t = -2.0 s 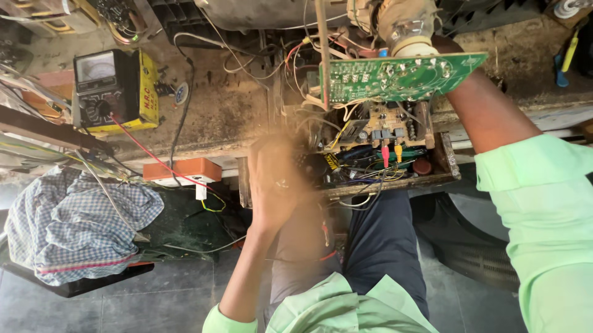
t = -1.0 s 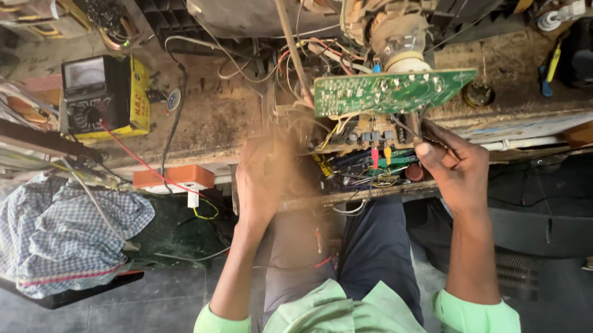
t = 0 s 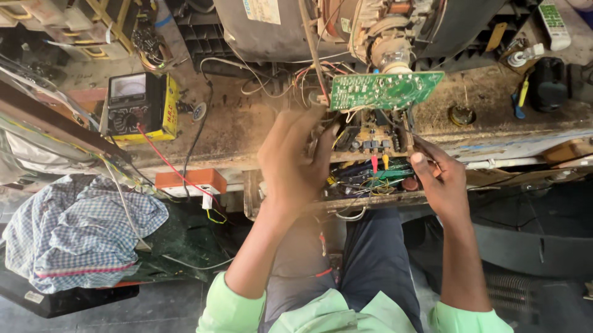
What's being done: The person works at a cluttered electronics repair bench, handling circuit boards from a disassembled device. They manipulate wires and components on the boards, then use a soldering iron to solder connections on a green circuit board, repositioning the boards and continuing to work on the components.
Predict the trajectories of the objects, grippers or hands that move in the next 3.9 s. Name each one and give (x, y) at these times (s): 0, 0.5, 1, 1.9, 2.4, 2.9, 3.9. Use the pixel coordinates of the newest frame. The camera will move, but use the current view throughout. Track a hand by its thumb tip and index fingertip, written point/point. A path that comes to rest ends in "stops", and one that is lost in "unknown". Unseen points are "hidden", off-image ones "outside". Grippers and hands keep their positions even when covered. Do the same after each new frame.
black power plug with red-taped cord: hidden hidden (308, 275) (177, 202) (185, 195) stops
left hand: (328, 131)/(320, 112) (292, 175)/(287, 165) (321, 281)/(320, 268) (176, 204)/(177, 206) (184, 198)/(187, 205) (185, 198)/(182, 199) (251, 89)/(252, 87)
right hand: (416, 157)/(416, 141) (443, 189)/(439, 180) (354, 271)/(351, 264) (371, 265)/(366, 258) stops

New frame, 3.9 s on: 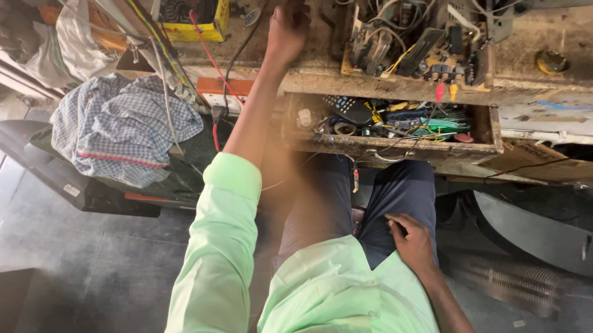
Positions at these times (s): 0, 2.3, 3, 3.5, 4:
right hand: (390, 222)/(387, 215) outside unknown

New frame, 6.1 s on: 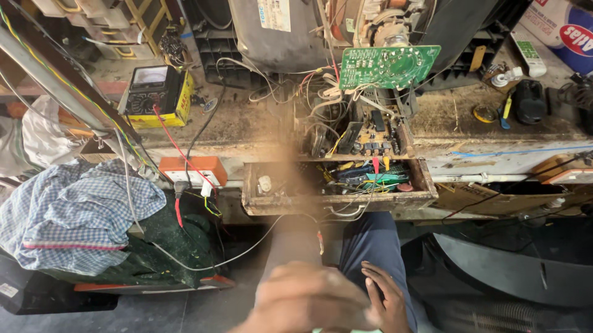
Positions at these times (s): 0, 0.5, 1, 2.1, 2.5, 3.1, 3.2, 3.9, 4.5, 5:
left hand: (337, 294)/(338, 278) (379, 301)/(384, 296) (371, 294)/(372, 282) (349, 318)/(349, 313) (353, 313)/(351, 309) (354, 310)/(347, 309) (353, 310)/(347, 309) (356, 310)/(347, 306) stops
right hand: (365, 283)/(365, 269) (364, 292)/(363, 273) (371, 285)/(366, 271) (361, 280)/(361, 269) (361, 278)/(360, 267) (389, 185)/(397, 174) (387, 177)/(396, 166) (384, 163)/(389, 150) (388, 169)/(390, 150) (390, 168)/(389, 151)

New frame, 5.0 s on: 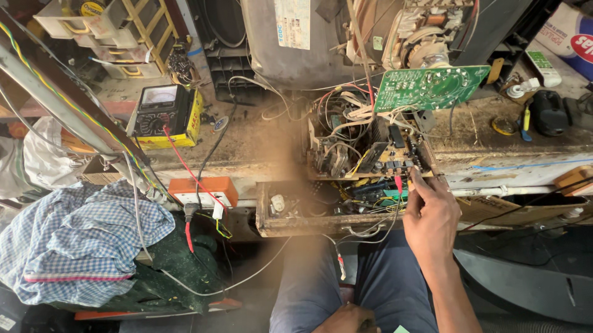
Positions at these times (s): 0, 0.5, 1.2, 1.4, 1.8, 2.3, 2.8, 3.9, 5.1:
right hand: (414, 187)/(413, 169) (411, 187)/(420, 166) (410, 181)/(409, 157) (409, 182)/(412, 157) (408, 183)/(413, 157) (450, 317)/(472, 289) (438, 190)/(447, 162) (421, 184)/(410, 131) (424, 182)/(412, 136)

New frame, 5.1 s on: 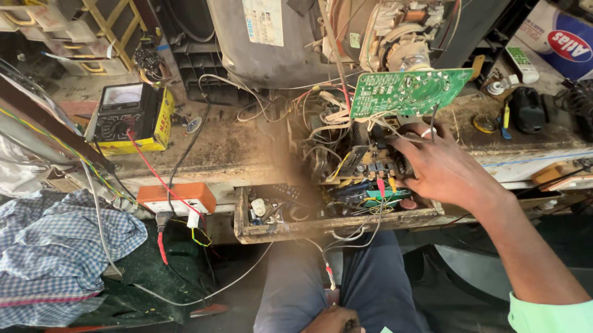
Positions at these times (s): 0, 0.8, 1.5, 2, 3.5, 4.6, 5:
left hand: (363, 331)/(352, 328) (363, 332)/(352, 329) (363, 332)/(354, 330) (361, 332)/(353, 331) (336, 293)/(337, 287) (284, 221)/(281, 214) (287, 198)/(282, 182)
right hand: (406, 183)/(394, 136) (400, 178)/(409, 126) (412, 201)/(438, 147) (432, 181)/(418, 166) (436, 201)/(422, 173) (437, 186)/(436, 182) (437, 175)/(425, 177)

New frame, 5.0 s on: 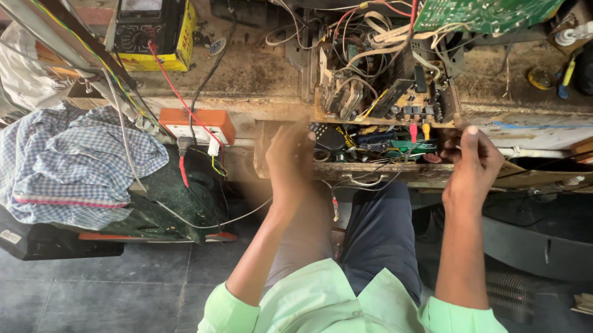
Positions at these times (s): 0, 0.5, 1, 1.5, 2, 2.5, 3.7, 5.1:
brown main circuit board: (389, 93) (390, 97) (387, 106) (376, 126) (372, 131) stops
left hand: (310, 136)/(307, 118) (314, 144)/(319, 126) (317, 150)/(310, 125) (305, 158)/(295, 136) (351, 197)/(341, 185) (345, 218)/(340, 207) (331, 236)/(329, 226) (330, 236)/(328, 225)
right hand: (472, 129)/(458, 130) (456, 130)/(451, 125) (455, 149)/(452, 136) (440, 181)/(442, 171) (429, 187)/(434, 166) (449, 169)/(445, 157) (448, 170)/(442, 153) (452, 170)/(439, 150)

